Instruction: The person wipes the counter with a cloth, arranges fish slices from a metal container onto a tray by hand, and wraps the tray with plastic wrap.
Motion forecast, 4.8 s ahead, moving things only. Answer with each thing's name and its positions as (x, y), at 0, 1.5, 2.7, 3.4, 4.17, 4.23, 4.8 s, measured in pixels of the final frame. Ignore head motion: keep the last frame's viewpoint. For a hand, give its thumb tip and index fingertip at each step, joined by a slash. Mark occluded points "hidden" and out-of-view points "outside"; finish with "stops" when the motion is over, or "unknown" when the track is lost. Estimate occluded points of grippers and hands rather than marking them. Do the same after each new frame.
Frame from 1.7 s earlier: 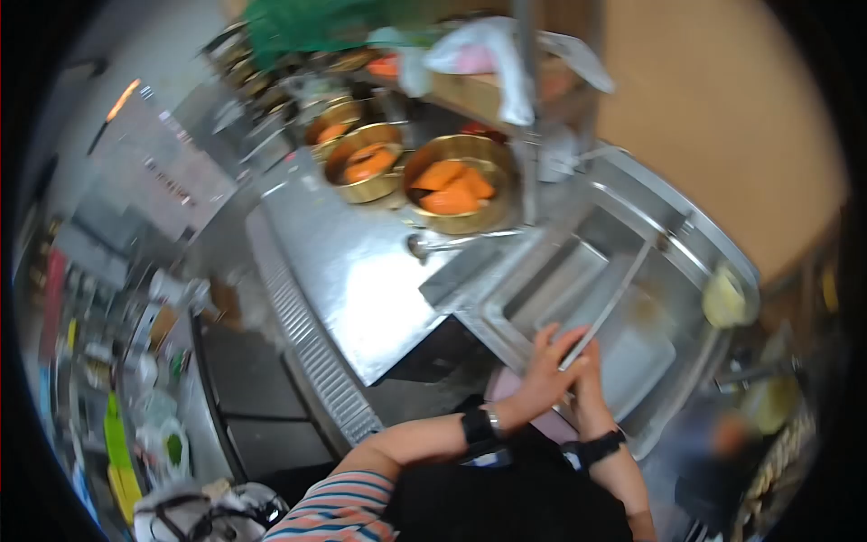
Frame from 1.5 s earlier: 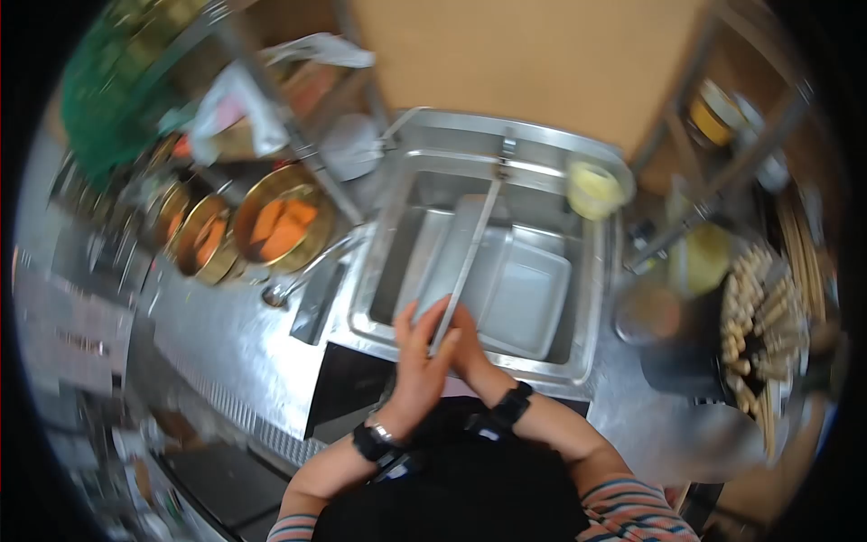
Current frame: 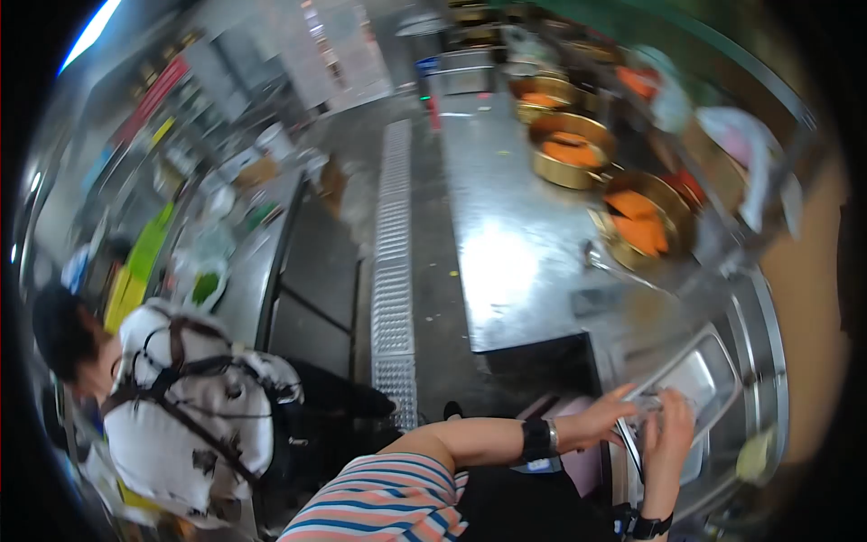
rectangular steel container of fish slices: (688, 390) (324, 224) (237, 289) (260, 302) (261, 320) stops
cleaver with wooden handle: hidden (242, 215) (244, 238) (208, 236) (200, 395) stops
left hand: (636, 405)/(642, 384) (299, 250)/(306, 248) (236, 308)/(241, 314) (265, 305)/(270, 312) (264, 339)/(270, 347) (264, 343)/(270, 350) (255, 334)/(261, 334)
right hand: (659, 414)/(672, 397) (513, 298)/(513, 293) (270, 215)/(263, 215) (232, 208)/(226, 218) (202, 366)/(201, 371) (200, 359)/(200, 363) (234, 253)/(221, 256)

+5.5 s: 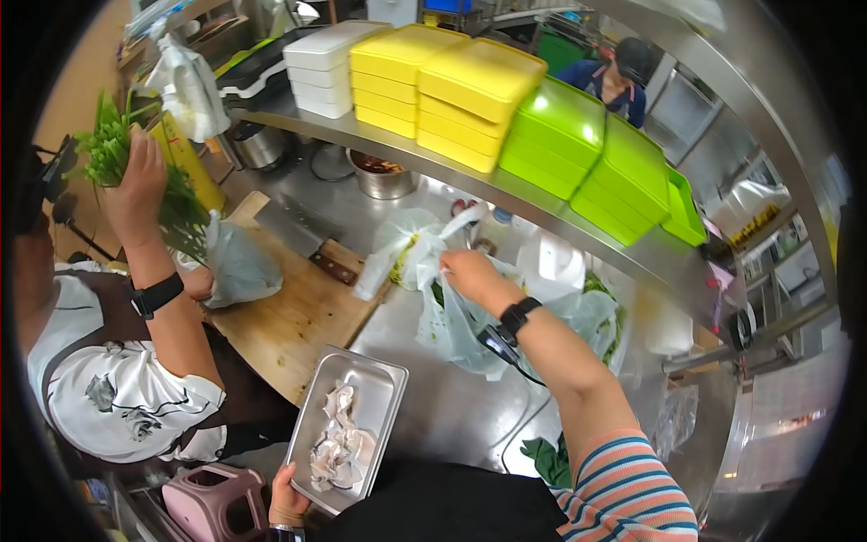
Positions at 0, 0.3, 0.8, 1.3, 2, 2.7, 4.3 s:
rectangular steel container of fish slices: (347, 428) (341, 425) (329, 420) (346, 421) (346, 416) (325, 414) (337, 497)
plastic bag of chopped green onions: (463, 312) (469, 315) (469, 306) (478, 297) (449, 255) (382, 222) (382, 222)
green cloth: (547, 459) (547, 459) (547, 459) (547, 459) (547, 459) (547, 459) (511, 362)
left hand: (292, 462)/(304, 445) (292, 456)/(305, 441) (277, 448)/(293, 443) (285, 440)/(303, 433) (290, 440)/(307, 431) (277, 444)/(295, 443) (299, 527)/(315, 517)
right hand: (447, 267)/(445, 264) (465, 262)/(454, 250) (472, 236)/(472, 225) (469, 358)/(458, 337) (434, 310)/(430, 293) (480, 373)/(470, 353) (493, 380)/(507, 349)

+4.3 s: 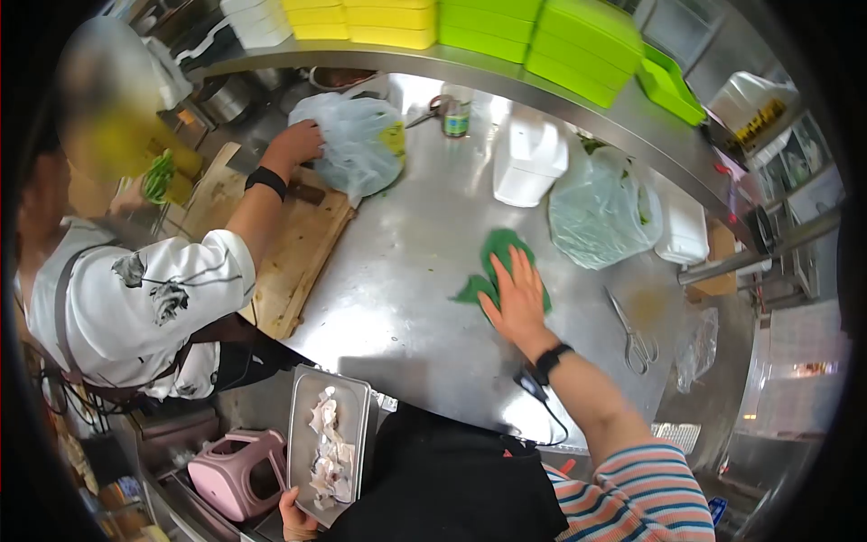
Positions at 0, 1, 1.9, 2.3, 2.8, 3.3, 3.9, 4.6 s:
rectangular steel container of fish slices: (332, 444) (304, 447) (297, 411) (322, 402) (334, 378) (337, 370) (402, 297) (422, 253)
green cloth: (503, 271) (426, 281) (372, 361) (618, 460) (549, 408) (389, 259) (529, 384) (614, 423)
left hand: (294, 483)/(311, 469) (288, 491)/(304, 470) (253, 439)/(279, 421) (267, 414)/(293, 403) (281, 397)/(298, 393) (285, 417)/(299, 394) (337, 326)/(349, 304) (344, 281)/(341, 259)
right hand: (483, 292)/(496, 255) (418, 300)/(406, 278) (371, 390)/(357, 372) (626, 459)/(631, 452) (537, 414)/(570, 397) (375, 286)/(379, 252) (526, 409)/(537, 379) (543, 413)/(552, 402)

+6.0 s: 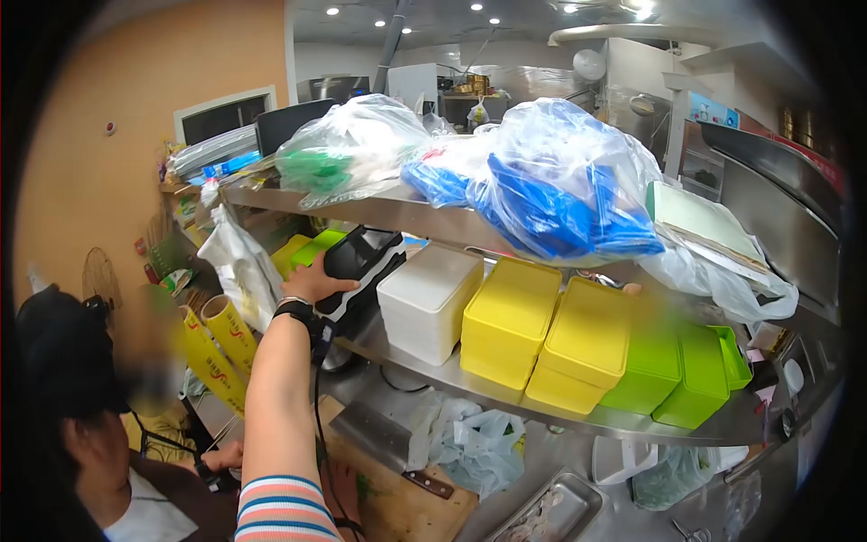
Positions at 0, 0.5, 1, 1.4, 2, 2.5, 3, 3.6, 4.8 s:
black rectangular tray: hidden hidden hidden (417, 362) outside outside outside outside outside
thin pale fish slice: hidden hidden hidden hidden hidden hidden hidden (517, 514) outside

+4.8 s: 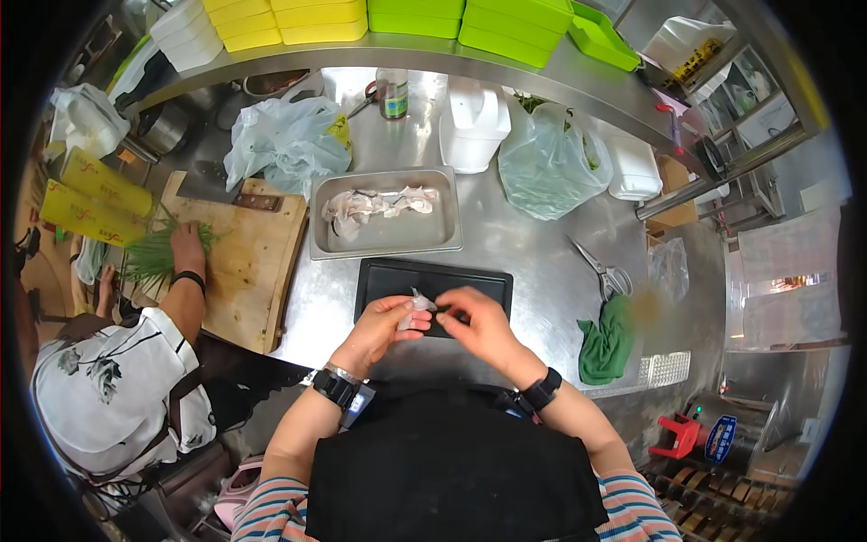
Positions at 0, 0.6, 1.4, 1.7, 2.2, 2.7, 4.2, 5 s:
thin pale fish slice: (417, 309) (474, 299) (476, 284) stops
thin pale fish slice: hidden hidden hidden (400, 202) (404, 219) (454, 306) (449, 284) (443, 280)
left hand: (411, 294)/(422, 301) (457, 292)/(459, 287) (439, 261)/(432, 257) (399, 206)/(395, 202) (392, 217)/(396, 209) (440, 297)/(444, 293) (437, 275)/(435, 272) (404, 201)/(405, 195)
right hand: (435, 331)/(427, 305) (484, 296)/(484, 290) (509, 279)/(511, 276) (517, 291)/(516, 288) (496, 289)/(493, 283) (468, 304)/(459, 298) (467, 285)/(470, 282) (484, 290)/(486, 282)

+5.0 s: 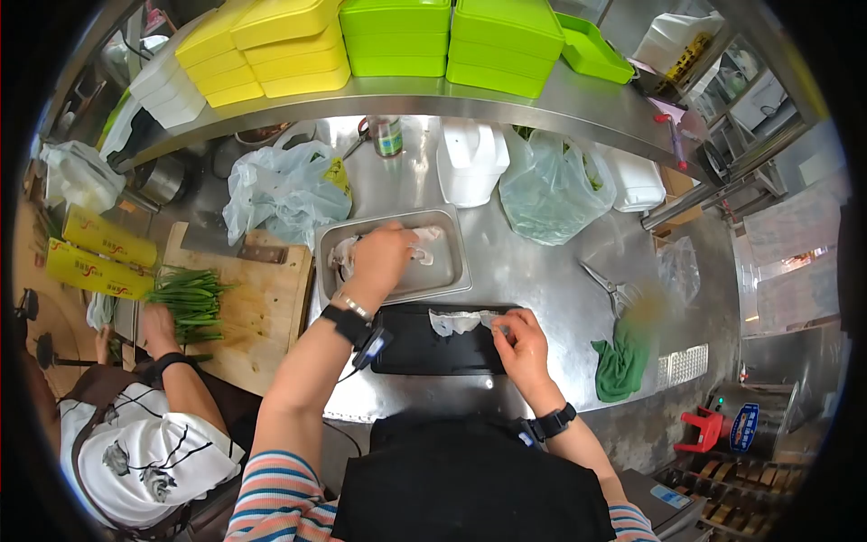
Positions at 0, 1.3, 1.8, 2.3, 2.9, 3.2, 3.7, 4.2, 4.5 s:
thin pale fish slice: (410, 244) (465, 356) (420, 338) (412, 322) stops
thin pale fish slice: (429, 233) (429, 233) (429, 233) (429, 233) (426, 233) (425, 239) (448, 321) (460, 362) (455, 380)
left hand: (408, 247)/(409, 240) (456, 350)/(459, 342) (403, 331)/(401, 328) (393, 314)/(391, 313) (410, 243)/(414, 239) (419, 242)/(418, 241) (449, 326)/(465, 309) (456, 359)/(452, 333) (460, 389)/(456, 355)
right hand: (497, 328)/(497, 320) (473, 349)/(463, 344) (435, 335)/(438, 331) (430, 317)/(429, 316) (477, 319)/(476, 313) (501, 330)/(501, 325) (475, 326)/(472, 310) (471, 372)/(466, 348) (457, 385)/(450, 371)

